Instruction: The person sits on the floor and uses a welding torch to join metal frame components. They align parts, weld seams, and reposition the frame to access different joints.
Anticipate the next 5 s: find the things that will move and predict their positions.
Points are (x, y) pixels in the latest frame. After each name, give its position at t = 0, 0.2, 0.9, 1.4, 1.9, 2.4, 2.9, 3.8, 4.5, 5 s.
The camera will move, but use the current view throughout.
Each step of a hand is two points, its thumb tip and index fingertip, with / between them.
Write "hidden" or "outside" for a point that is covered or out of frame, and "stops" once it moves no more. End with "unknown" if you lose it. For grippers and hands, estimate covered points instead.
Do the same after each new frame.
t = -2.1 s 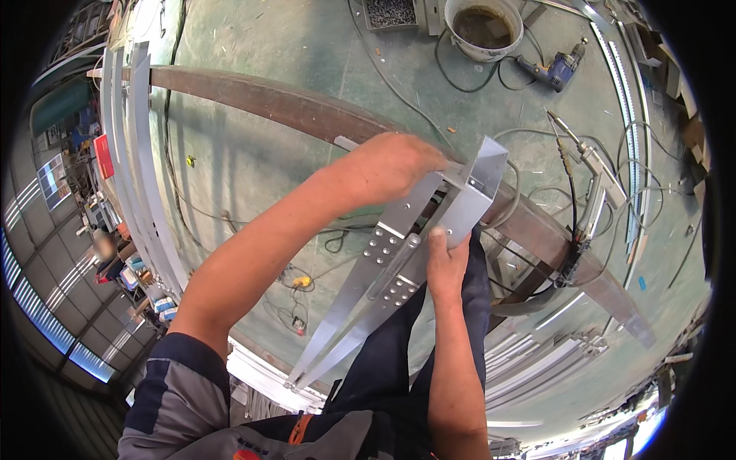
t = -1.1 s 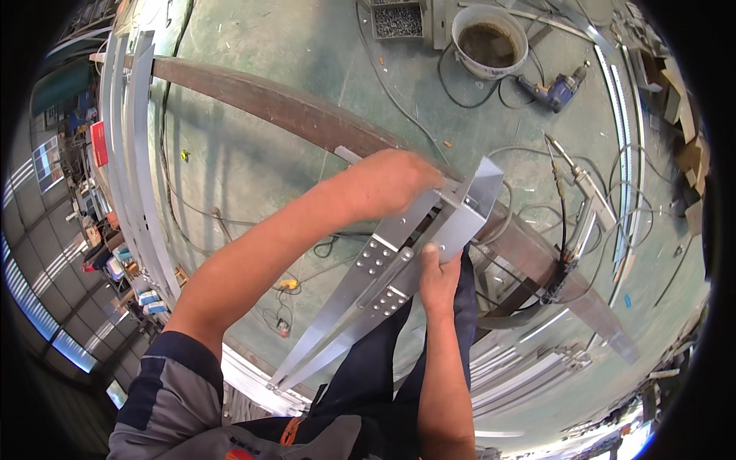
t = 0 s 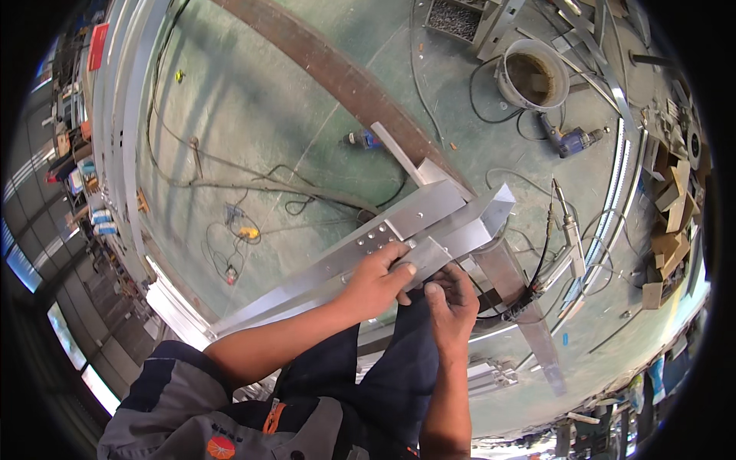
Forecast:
small flat metal plate: (423, 259) (437, 259) (470, 195) (469, 201) (469, 194) (463, 196) (465, 198) (354, 344) (299, 385) (244, 372)
left hand: (411, 267)/(415, 255) (426, 271)/(430, 269) (451, 184)/(464, 180) (445, 185)/(465, 182) (447, 180)/(462, 175) (441, 175)/(464, 178) (442, 179)/(463, 179) (355, 353)/(358, 344) (300, 382)/(300, 375) (240, 377)/(242, 373)
right hand: (427, 286)/(442, 266) (431, 282)/(438, 272) (515, 207)/(514, 196) (425, 313)/(431, 302) (410, 317)/(417, 306) (408, 316)/(415, 306) (409, 316)/(415, 306) (461, 325)/(467, 300) (292, 387)/(287, 379) (243, 368)/(243, 365)

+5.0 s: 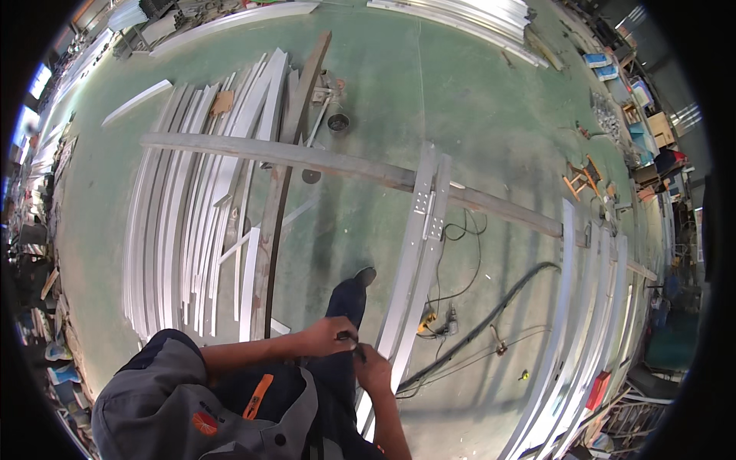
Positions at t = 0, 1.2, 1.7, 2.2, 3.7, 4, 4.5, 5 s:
small flat metal plate: (352, 343) (442, 164) (442, 164) (445, 166) (441, 163) (443, 159) (448, 256) (345, 366)
left hand: (352, 345)/(354, 336) (440, 208)/(450, 196) (442, 205)/(450, 195) (440, 204)/(449, 196) (441, 204)/(450, 196) (439, 205)/(449, 197) (421, 196)/(432, 186) (417, 184)/(425, 175)
right hand: (356, 354)/(358, 346) (451, 167)/(446, 160) (450, 167)/(445, 159) (454, 166)/(449, 162) (447, 165)/(444, 158) (451, 163)/(449, 154) (450, 259)/(449, 261) (344, 372)/(344, 369)

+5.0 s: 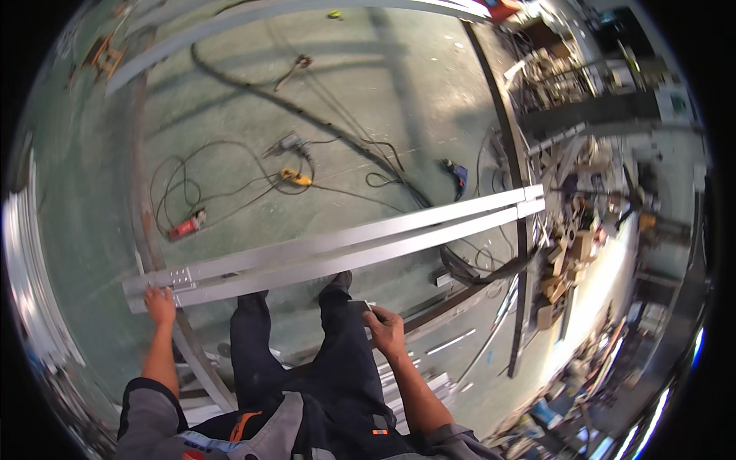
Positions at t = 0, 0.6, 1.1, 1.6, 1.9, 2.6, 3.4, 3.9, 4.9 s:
small flat metal plate: (360, 310) (453, 354) (489, 309) (545, 221) (550, 189) (539, 190) (534, 190) (533, 190) (515, 135)
left hand: (166, 290)/(154, 284) (408, 258)/(403, 239) (491, 220)/(494, 200) (513, 204)/(514, 186) (533, 189)/(536, 175) (528, 181)/(530, 186) (523, 177)/(528, 186) (524, 179)/(526, 184) (507, 157)/(499, 147)
right hand: (366, 313)/(365, 307) (453, 355)/(449, 355) (490, 310)/(486, 317) (544, 229)/(543, 228) (547, 194)/(545, 192) (545, 211)/(539, 212) (512, 238)/(509, 236) (512, 242)/(509, 240) (526, 262)/(520, 265)

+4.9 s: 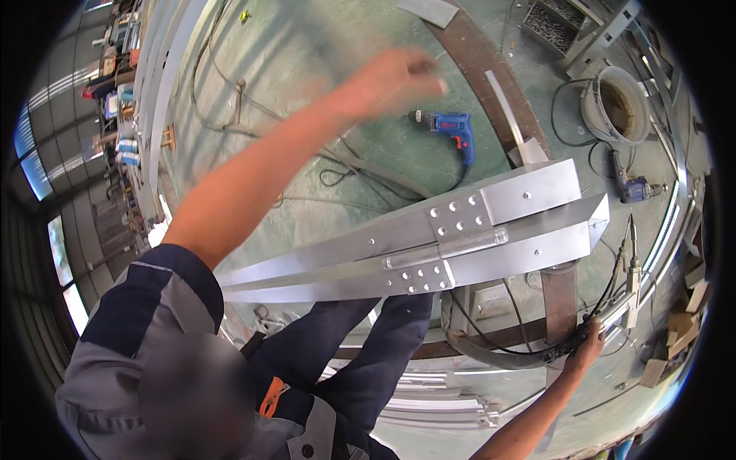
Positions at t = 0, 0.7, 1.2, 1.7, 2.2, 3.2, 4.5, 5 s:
handheld welding gun with hose: (628, 297) (635, 290) (633, 291) (630, 294) (607, 370) (618, 353) (589, 315) (591, 314)
left hand: (436, 86)/(426, 63) (452, 240)/(461, 187) (435, 270)/(508, 225) (442, 274)/(489, 216) (461, 250)/(471, 196) (463, 248)/(479, 203) (466, 250)/(473, 209) (465, 251)/(472, 210)
right hand: (598, 317)/(592, 315) (610, 314)/(602, 307) (609, 312)/(602, 305) (611, 311)/(602, 299) (609, 377)/(608, 341) (593, 415)/(585, 352) (584, 378)/(558, 328) (587, 376)/(559, 330)

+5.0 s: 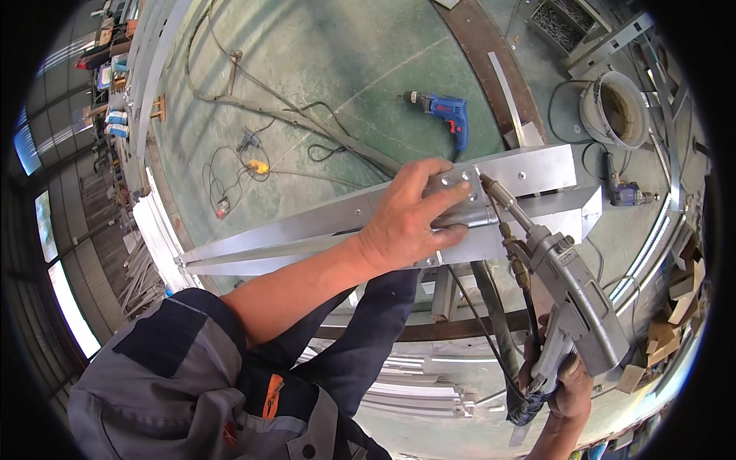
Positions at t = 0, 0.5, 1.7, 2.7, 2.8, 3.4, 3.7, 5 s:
handheld welding gun with hose: (581, 305) (585, 309) (609, 319) (372, 338) (262, 267) (130, 264) (148, 264) (181, 286)
left hand: (454, 230)/(466, 188) (454, 230)/(464, 191) (455, 230)/(465, 191) (371, 420)/(401, 395) (342, 417)/(368, 392) (184, 348)/(193, 329) (201, 285)/(193, 274) (200, 265)/(192, 253)
right hand: (574, 368)/(545, 320) (577, 369)/(549, 323) (611, 384)/(586, 342) (306, 416)/(360, 350) (243, 398)/(288, 333) (124, 284)/(144, 263) (144, 276)/(161, 263) (177, 299)/(191, 287)

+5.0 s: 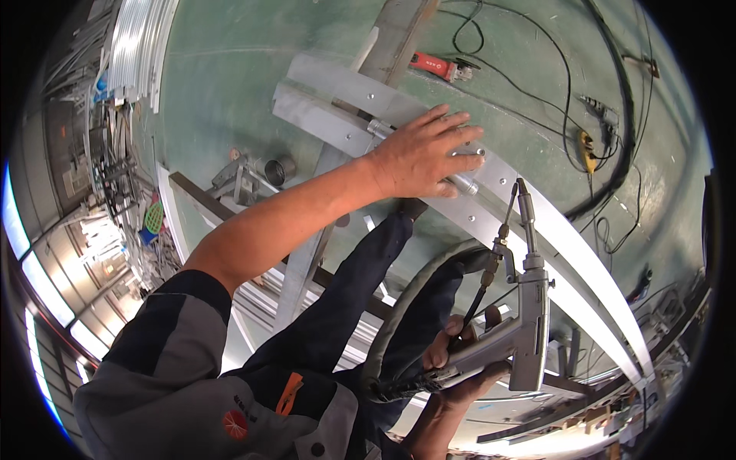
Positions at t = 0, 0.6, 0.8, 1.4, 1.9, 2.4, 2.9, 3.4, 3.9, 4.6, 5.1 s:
handheld welding gun with hose: (529, 328) (512, 307) (513, 300) (515, 293) (518, 295) (518, 297) (531, 298) (544, 407) (510, 422) (514, 420) (523, 413)
hinged pair of aluminium tubes: (546, 230) (546, 230) (546, 230) (546, 230) (546, 230) (546, 230) (546, 230) (546, 230) (612, 288) (611, 307) (618, 301)
left hand: (448, 194)/(481, 162) (450, 191)/(469, 155) (448, 190)/(469, 154) (442, 189)/(471, 157) (442, 190)/(472, 157) (443, 190)/(470, 156) (442, 187)/(467, 155) (422, 168)/(457, 118) (574, 256)/(574, 215) (568, 263)/(585, 235) (578, 254)/(589, 231)
right hand: (512, 373)/(489, 304) (499, 349)/(471, 292) (500, 340)/(467, 289) (509, 332)/(465, 302) (510, 335)/(468, 294) (515, 337)/(472, 306) (533, 339)/(488, 307) (525, 433)/(528, 378) (499, 435)/(506, 402) (505, 433)/(511, 402) (517, 422)/(522, 396)

